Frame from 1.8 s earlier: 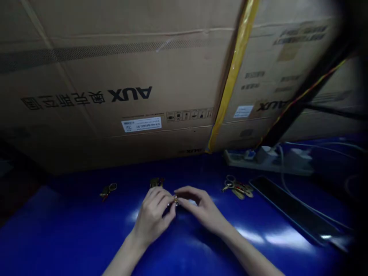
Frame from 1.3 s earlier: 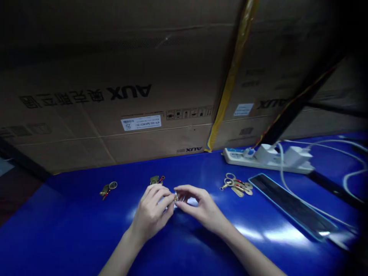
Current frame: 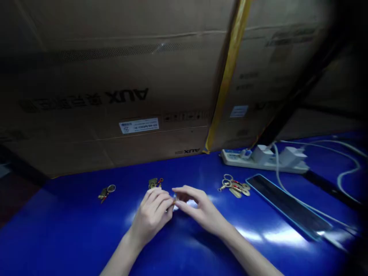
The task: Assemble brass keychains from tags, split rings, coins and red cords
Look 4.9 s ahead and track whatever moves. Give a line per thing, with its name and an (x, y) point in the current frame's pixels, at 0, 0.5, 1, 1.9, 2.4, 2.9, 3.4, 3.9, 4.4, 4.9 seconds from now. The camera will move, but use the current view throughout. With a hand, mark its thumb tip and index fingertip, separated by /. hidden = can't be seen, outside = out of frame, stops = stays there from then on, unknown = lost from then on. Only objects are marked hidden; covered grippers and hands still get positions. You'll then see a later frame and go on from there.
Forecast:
brass coin with red cord: (175, 200) (176, 200) (175, 200) (173, 204) (175, 203) (166, 201) (177, 207) (204, 177) (196, 177) (189, 177)
rectangular brass tag: (182, 199) (182, 200) (181, 201) hidden hidden hidden hidden (209, 179) (201, 180) (194, 181)
metal split ring: (175, 198) (178, 203) (173, 199) (178, 205) (178, 203) (173, 210) (177, 211) (186, 197) (192, 185) (198, 176)
brass key and tag bunch with red cord: (239, 186) (239, 186) (239, 186) (239, 186) (239, 186) (239, 186) (239, 186) (239, 186) (239, 186) (225, 201)
brass keychain with ring and oval tag: (232, 189) (232, 189) (232, 189) (232, 189) (232, 189) (232, 189) (232, 189) (232, 189) (232, 189) (219, 208)
left hand: (172, 203)/(177, 203) (172, 203)/(176, 203) (169, 203)/(175, 201) (171, 204)/(175, 203) (172, 204)/(176, 206) (165, 196)/(165, 198) (174, 205)/(180, 200) (166, 196)/(171, 195) (167, 199)/(170, 202) (168, 199)/(171, 203)
right hand: (177, 204)/(172, 192) (179, 206)/(171, 196) (175, 207)/(171, 193) (179, 210)/(172, 198) (179, 210)/(172, 199) (178, 215)/(167, 203) (179, 189)/(171, 199) (204, 170)/(193, 168) (186, 179)/(184, 173) (221, 186)/(220, 184)

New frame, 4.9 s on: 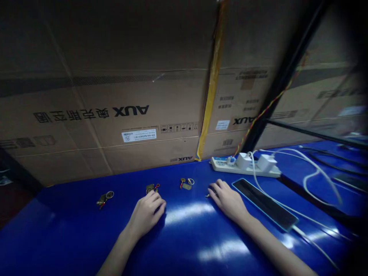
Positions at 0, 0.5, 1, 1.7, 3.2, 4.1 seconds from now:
brass key and tag bunch with red cord: (212, 201) (196, 218) (195, 218) (202, 211) (185, 216) (170, 205)
brass keychain with ring and oval tag: (208, 208) (194, 228) (193, 229) (202, 220) stops
small brass pendant: hidden (165, 233) (169, 237) (176, 221) (183, 217) hidden
left hand: (164, 202)/(166, 206) (169, 207)/(172, 209) (168, 241)/(169, 238) (178, 224)/(179, 222) (185, 214)/(186, 217) (145, 186)/(147, 187)
right hand: (211, 190)/(209, 189) (194, 218)/(191, 214) (196, 220)/(193, 223) (204, 204)/(206, 210) (184, 222)/(188, 228) (167, 202)/(170, 207)

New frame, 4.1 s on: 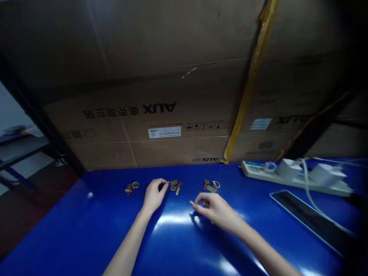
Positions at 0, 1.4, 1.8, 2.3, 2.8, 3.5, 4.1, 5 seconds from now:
brass key and tag bunch with red cord: (195, 206) (188, 200) (188, 199) (190, 198) (192, 198) (182, 198) (165, 202) (125, 218)
brass keychain with ring and oval tag: (233, 229) (233, 229) (233, 229) (233, 229) (233, 229) (227, 224) (222, 220) (217, 221)
left hand: (167, 183)/(169, 184) (186, 192)/(186, 196) (184, 190)/(185, 193) (188, 192)/(189, 198) (189, 195)/(191, 194) (183, 190)/(189, 197) (173, 184)/(167, 196) (156, 214)/(160, 207)
right hand: (191, 203)/(194, 209) (193, 197)/(188, 200) (192, 198)/(188, 205) (193, 202)/(190, 184) (192, 201)/(190, 205) (201, 190)/(196, 192) (224, 211)/(218, 209) (219, 216)/(212, 218)

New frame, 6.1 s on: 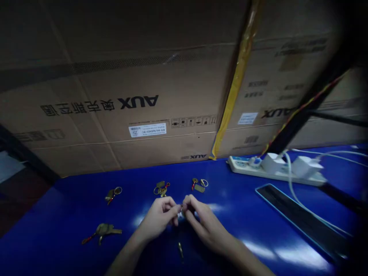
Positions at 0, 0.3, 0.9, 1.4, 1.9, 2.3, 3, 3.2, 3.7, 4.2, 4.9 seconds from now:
brass keychain with ring and oval tag: (180, 213) (179, 213) (179, 219) (179, 209) (182, 212) (183, 206) (184, 208) (179, 213) (178, 224) (169, 217) (165, 226)
left hand: (183, 204)/(178, 213) (184, 203)/(177, 216) (183, 212)/(178, 220) (177, 202)/(175, 210) (183, 208)/(182, 212) (181, 204)/(180, 213) (187, 211)/(187, 217) (183, 204)/(177, 220) (180, 203)/(191, 217) (177, 212)/(178, 211) (170, 227)/(172, 230)
right hand: (186, 209)/(185, 214) (189, 217)/(185, 224) (181, 235)/(180, 241) (185, 217)/(187, 210) (182, 216)/(183, 218) (188, 211)/(184, 213) (189, 214)/(187, 218) (196, 201)/(196, 204) (186, 214)/(185, 213) (200, 191)/(200, 197) (208, 186)/(200, 178)

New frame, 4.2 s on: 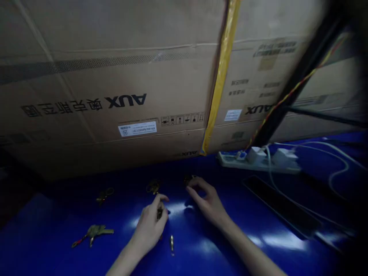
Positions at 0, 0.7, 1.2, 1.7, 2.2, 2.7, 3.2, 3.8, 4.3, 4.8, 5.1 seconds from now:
metal split ring: (195, 178) (195, 178) (195, 178) (196, 181) (184, 182) (171, 190) (161, 190) (166, 192) (174, 197) stops
brass keychain with ring and oval tag: (160, 212) (157, 221) (154, 228) (154, 228) (154, 228) (154, 228) (154, 228) (154, 228) hidden hidden hidden
left hand: (168, 207)/(169, 206) (161, 222)/(164, 225) (160, 211)/(164, 207) (167, 198)/(170, 199) (170, 193)/(174, 194) (171, 194)/(171, 198) (163, 189)/(164, 194) (166, 192)/(169, 194) (171, 200)/(174, 203) stops
right hand: (189, 186)/(189, 191) (198, 181)/(190, 174) (202, 177)/(196, 177) (199, 176)/(197, 179) (188, 176)/(187, 175) (174, 192)/(179, 193) (195, 189)/(193, 192) (192, 174)/(190, 176) (178, 192)/(174, 186) (177, 195)/(173, 192) (181, 195)/(173, 184)

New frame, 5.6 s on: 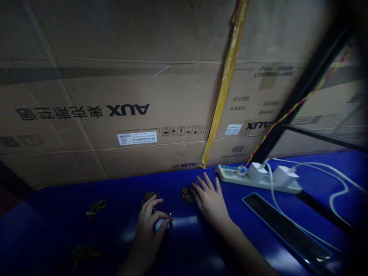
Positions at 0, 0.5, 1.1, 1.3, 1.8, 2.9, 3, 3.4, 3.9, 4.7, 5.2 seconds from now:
rectangular brass tag: (189, 197) (188, 196) (170, 219) (170, 220) (171, 221) (170, 222) (170, 222) (170, 222) (168, 223) (167, 219) (166, 219)
metal split ring: (170, 218) (169, 216) (169, 217) (169, 218) (170, 216) (169, 216) (169, 217) (169, 218) (168, 220) (167, 216) (163, 214)
small brass gourd charm: hidden hidden hidden hidden (175, 208) (180, 204) (179, 204) (172, 215) (170, 216) (171, 213) hidden
left hand: (167, 218)/(170, 220) (166, 217)/(169, 219) (166, 217)/(170, 217) (166, 218)/(171, 217) (164, 215)/(168, 216) (163, 216)/(167, 217) (164, 216)/(167, 218) (163, 217)/(167, 218) (161, 218)/(167, 217) (160, 216)/(165, 215) (159, 212)/(162, 212)
right hand: (195, 191)/(192, 184) (189, 194)/(186, 192) (173, 218)/(169, 214) (172, 219)/(167, 215) (177, 210)/(173, 205) (181, 204)/(178, 199) (179, 204)/(177, 199) (176, 214)/(172, 212) (174, 216)/(171, 212) (174, 212)/(172, 208) (187, 196)/(184, 193)

